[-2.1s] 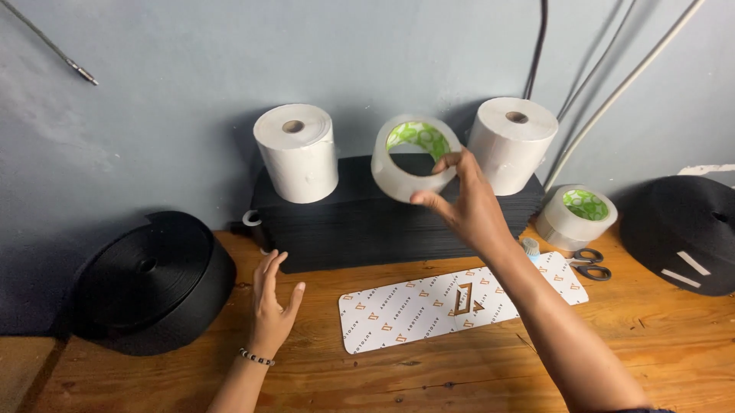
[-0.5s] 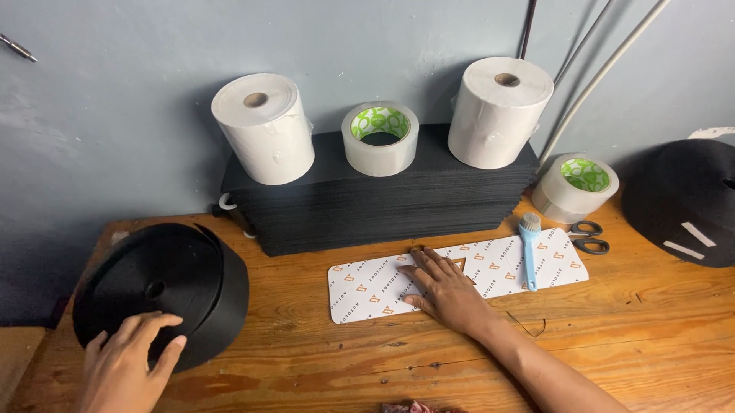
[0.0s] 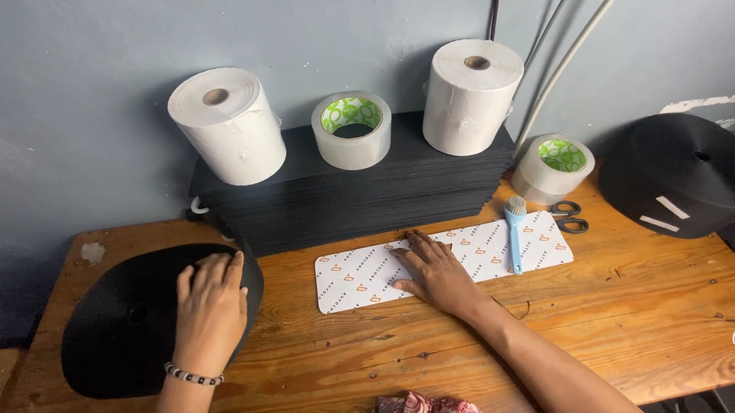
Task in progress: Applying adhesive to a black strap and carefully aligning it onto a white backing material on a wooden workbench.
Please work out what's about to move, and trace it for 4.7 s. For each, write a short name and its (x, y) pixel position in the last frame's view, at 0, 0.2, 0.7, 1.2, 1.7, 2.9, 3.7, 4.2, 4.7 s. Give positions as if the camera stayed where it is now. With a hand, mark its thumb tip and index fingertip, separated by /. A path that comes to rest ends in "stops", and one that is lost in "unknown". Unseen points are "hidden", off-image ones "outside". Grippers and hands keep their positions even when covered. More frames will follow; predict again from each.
black strap roll: (155, 318) (151, 320) (147, 318) (154, 320) (165, 320) (170, 316) (170, 316) (170, 316) (152, 316)
length of black strap: hidden (256, 285) (313, 306) (282, 332) (285, 339) (268, 366) (290, 340) (333, 323) (326, 313)
white and black backing panel with logo cutout: (443, 262) (440, 261) (440, 261) (440, 261) (438, 274) (408, 253) (395, 274) (395, 276) (411, 259)
light blue brush: (514, 233) (514, 233) (511, 213) (532, 204) stops
left hand: (241, 290)/(239, 254) (254, 288)/(251, 263) (298, 297)/(315, 293) (394, 288)/(402, 277) (406, 286)/(407, 272) (377, 317)/(404, 302) (389, 291)/(394, 285) (306, 268)/(299, 269) (216, 255)/(202, 246)
right hand: (395, 286)/(393, 248) (412, 260)/(423, 230) (529, 221)/(513, 209) (469, 232)/(472, 220) (439, 262)/(436, 245) (436, 273)/(422, 251) (432, 291)/(433, 280) (425, 279)/(436, 277) (454, 256)/(463, 257)

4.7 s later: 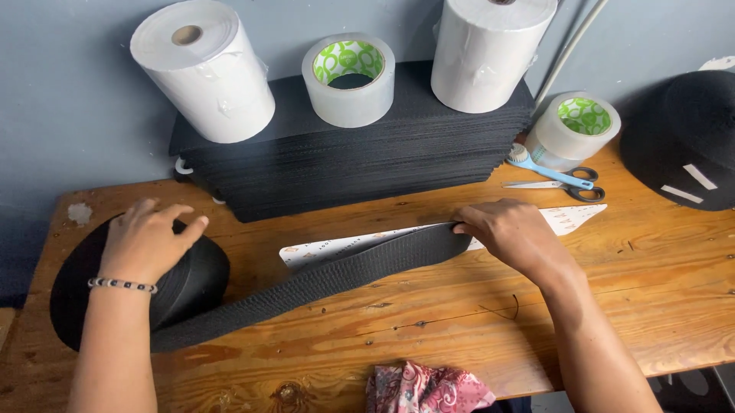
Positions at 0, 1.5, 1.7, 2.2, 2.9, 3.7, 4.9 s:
black strap roll: (138, 281) (123, 265) stops
length of black strap: (322, 282) (340, 265) (337, 269) (345, 252) (361, 238) (364, 237) (369, 243)
white and black backing panel with logo cutout: (413, 229) (374, 226) (346, 235) (350, 228) (365, 230) (374, 216) (384, 231)
left hand: (205, 219)/(191, 209) (249, 261)/(246, 267) (226, 279)/(222, 266) (241, 280)/(230, 274) (248, 254)/(233, 249) (239, 253)/(230, 247) (239, 261)/(244, 250)
right hand: (459, 226)/(469, 228) (473, 216)/(477, 210) (480, 215)/(482, 210) (491, 204)/(493, 197) (500, 204)/(500, 199) (510, 205)/(511, 202) (526, 200)/(534, 202)

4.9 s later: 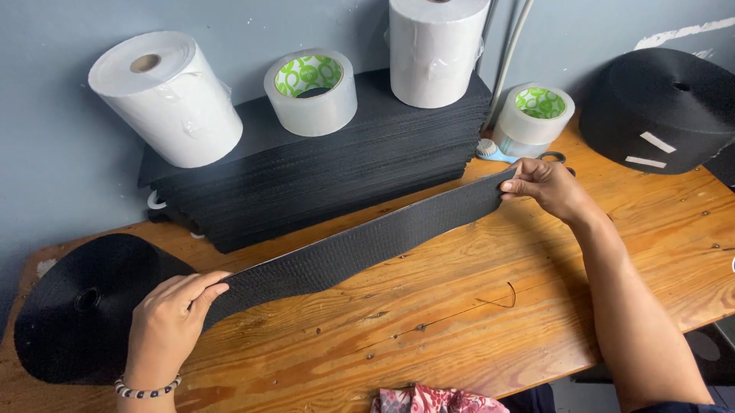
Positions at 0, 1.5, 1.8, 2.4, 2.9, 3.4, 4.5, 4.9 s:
length of black strap: (356, 250) (369, 244) (371, 245) (379, 241) (382, 243) (385, 245) (391, 245) (391, 245)
white and black backing panel with logo cutout: (365, 225) (381, 220) (381, 223) (390, 221) (389, 222) (395, 236) (402, 221) (402, 225)
left hand: (222, 287)/(227, 275) (238, 284)/(237, 279) (239, 284)/(238, 278) (244, 285)/(244, 280) (246, 281)/(244, 276) (254, 297)/(255, 292) (258, 293)/(258, 280) (253, 291)/(252, 289)
right hand: (504, 187)/(511, 187) (519, 180)/(525, 183) (519, 181)/(522, 182) (523, 182)/(524, 180) (527, 181)/(530, 178) (531, 185)/(528, 178) (540, 173)/(546, 174) (541, 174)/(546, 174)

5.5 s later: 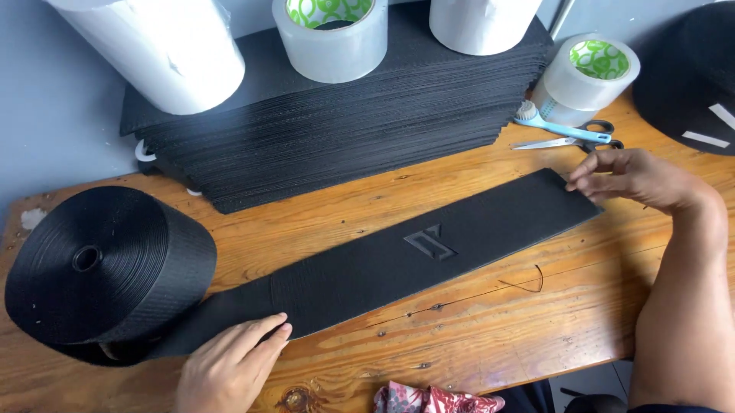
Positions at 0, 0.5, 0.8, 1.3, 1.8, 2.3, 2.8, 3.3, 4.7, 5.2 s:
length of black strap: (247, 304) (238, 298) (238, 297) (238, 293) (239, 294) (237, 294) (238, 294) (237, 294) (242, 290) (407, 236)
white and black backing panel with logo cutout: (432, 244) (420, 240) (421, 239) (422, 235) (420, 238) (420, 237) (420, 237) (421, 238) (432, 233) (434, 221)
left hand: (277, 335)/(287, 328) (278, 327)/(284, 317) (273, 328)/(283, 318) (272, 327)/(281, 317) (272, 328)/(283, 316) (270, 328)/(283, 317) (274, 326)/(280, 320) (275, 327)/(280, 320) (280, 318)/(285, 311) (268, 268)/(267, 269)
right hand: (583, 185)/(573, 184) (567, 187)/(568, 179) (574, 188)/(578, 170) (587, 182)/(598, 158) (567, 191)/(552, 186) (565, 190)/(567, 172) (565, 190)/(570, 172) (568, 191)/(566, 171) (579, 179)/(587, 164) unknown

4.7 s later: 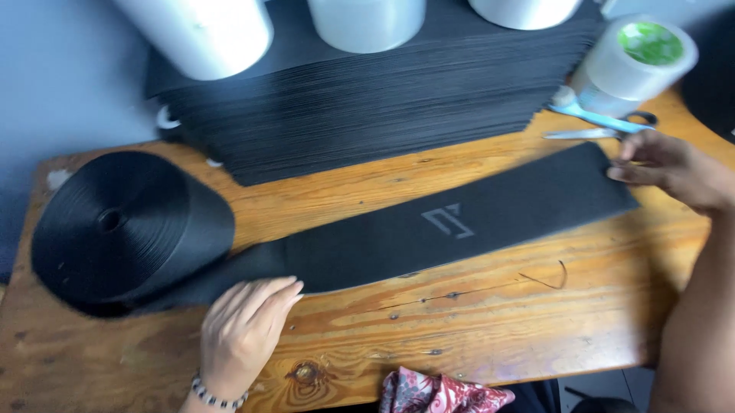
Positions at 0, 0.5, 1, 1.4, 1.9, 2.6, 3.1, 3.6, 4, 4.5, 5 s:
length of black strap: (258, 264) (431, 221) (460, 204) (459, 199) (455, 197) (439, 206) (271, 273) (269, 270) (302, 264) (305, 259) (306, 258)
white and black backing panel with logo cutout: (454, 221) (461, 208) (474, 170) (469, 173) (458, 172) (450, 197) (460, 230) (458, 230) (494, 219) (498, 208) (496, 207)
left hand: (296, 293)/(301, 287) (287, 243)/(286, 244) (287, 229)/(287, 234) (285, 237)/(287, 239) (285, 229)/(285, 234) (281, 250)/(282, 249) (312, 315)/(316, 304) (315, 312)/(314, 304) (349, 299)/(349, 292) (364, 287)/(372, 277) (372, 287)/(370, 277)

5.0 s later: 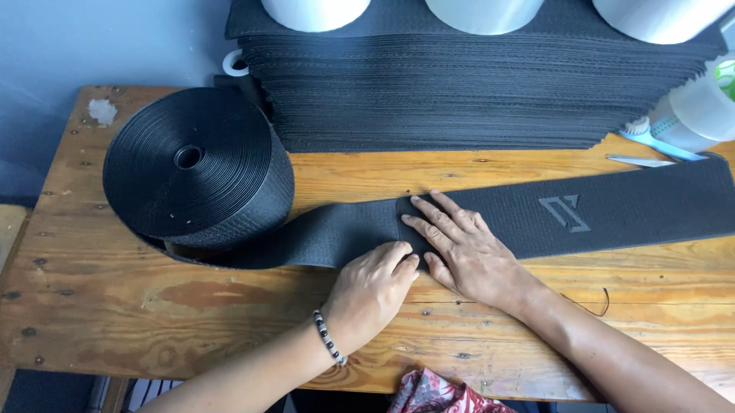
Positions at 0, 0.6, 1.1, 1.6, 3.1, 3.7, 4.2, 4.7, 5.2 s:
black strap roll: (197, 170) (203, 167) (156, 169) (115, 163) (140, 162) stops
length of black strap: (350, 229) (353, 231) (345, 234) (326, 234) (289, 248) (305, 243) (372, 271) (307, 254) (306, 245)
white and black backing panel with logo cutout: (565, 213) (571, 213) (567, 213) (566, 213) (611, 221) (609, 218) (593, 220) (503, 204) (500, 205)
left hand: (415, 270)/(413, 260) (232, 172)/(236, 126) (167, 152)/(123, 122) (139, 143)/(69, 132) (425, 237)/(418, 200) (426, 211)/(421, 208) (421, 224)/(414, 218) (347, 204)/(342, 199) (339, 200)/(333, 196)
right hand: (425, 258)/(407, 217) (428, 256)/(409, 217) (428, 255)/(409, 218) (428, 254)/(409, 217) (466, 261)/(445, 226) (465, 261)/(444, 230) (450, 273)/(437, 236) (595, 202)/(614, 154) (644, 187)/(669, 151)

